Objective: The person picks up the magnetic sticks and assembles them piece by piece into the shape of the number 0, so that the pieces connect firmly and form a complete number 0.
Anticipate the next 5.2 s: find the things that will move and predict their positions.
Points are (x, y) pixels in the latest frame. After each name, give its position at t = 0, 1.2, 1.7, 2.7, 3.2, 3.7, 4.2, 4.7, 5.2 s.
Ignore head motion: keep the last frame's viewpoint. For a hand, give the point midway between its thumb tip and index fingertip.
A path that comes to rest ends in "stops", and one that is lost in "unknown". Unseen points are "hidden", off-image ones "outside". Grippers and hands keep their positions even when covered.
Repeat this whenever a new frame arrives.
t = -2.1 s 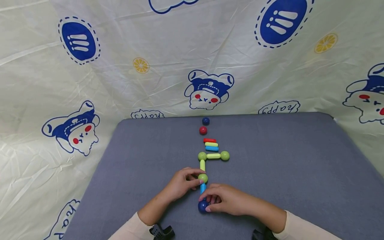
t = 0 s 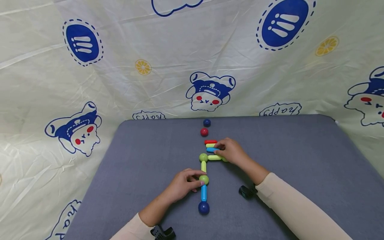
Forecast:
light blue magnetic stick: (213, 150) (217, 164) (220, 192) (218, 208) stops
left hand: (212, 178) (213, 177) (212, 177) (212, 177) (212, 186) (212, 205) stops
right hand: (221, 150) (226, 165) (227, 191) (225, 207) (225, 207) (224, 207) (224, 196) (222, 153) (217, 136)

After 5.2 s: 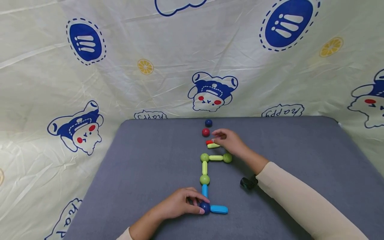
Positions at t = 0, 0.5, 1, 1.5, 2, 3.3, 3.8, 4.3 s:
red magnetic ball: (206, 133) (206, 133) (206, 132) (216, 133) (231, 141) (237, 205) (234, 211) (233, 210)
right hand: (218, 137) (211, 132) (210, 132) (220, 132) (235, 140) (240, 203) (236, 208) (236, 207)

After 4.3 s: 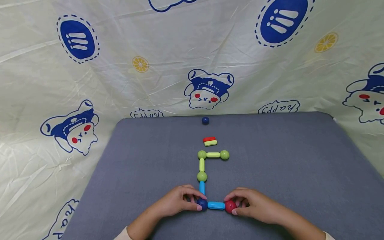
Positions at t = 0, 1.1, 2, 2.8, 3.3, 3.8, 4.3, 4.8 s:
lime green magnetic stick: (211, 143) (211, 143) (211, 143) (211, 143) (212, 143) (222, 140) (231, 147) (230, 171)
right hand: (233, 204) (231, 166) (220, 143) (219, 144) (220, 144) (229, 141) (235, 145) (234, 167)

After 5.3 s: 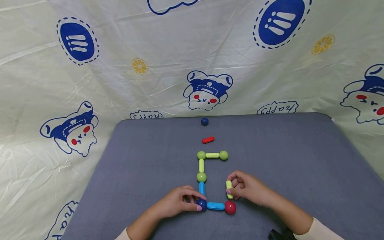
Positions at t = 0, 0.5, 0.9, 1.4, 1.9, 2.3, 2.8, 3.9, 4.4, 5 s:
right hand: (232, 185) (232, 185) (231, 184) (232, 185) (232, 183) (234, 170) (230, 144) (216, 125) (211, 122) (213, 124)

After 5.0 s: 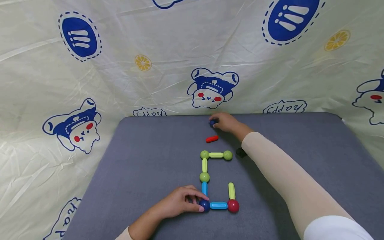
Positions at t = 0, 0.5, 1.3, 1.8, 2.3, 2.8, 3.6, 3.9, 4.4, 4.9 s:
dark blue magnetic ball: (213, 123) (228, 127) (246, 143) (248, 158) (238, 172) (234, 176) (230, 177) stops
left hand: (213, 203) (213, 203) (214, 203) (214, 204) (214, 203) (222, 201) (237, 205) stops
right hand: (218, 123) (232, 126) (250, 142) (252, 158) (240, 172) (237, 175) (234, 175) stops

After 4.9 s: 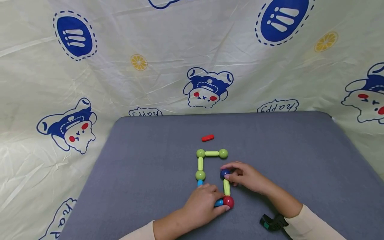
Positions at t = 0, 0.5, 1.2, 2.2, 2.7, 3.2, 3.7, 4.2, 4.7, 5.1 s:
red magnetic stick: (208, 138) (208, 138) (208, 138) (208, 138) (216, 140) (223, 144) (224, 157) (225, 162) stops
right hand: (229, 171) (232, 165) (223, 141) (212, 138) (220, 140) (228, 141) (230, 153) (230, 158) (230, 160) (231, 162)

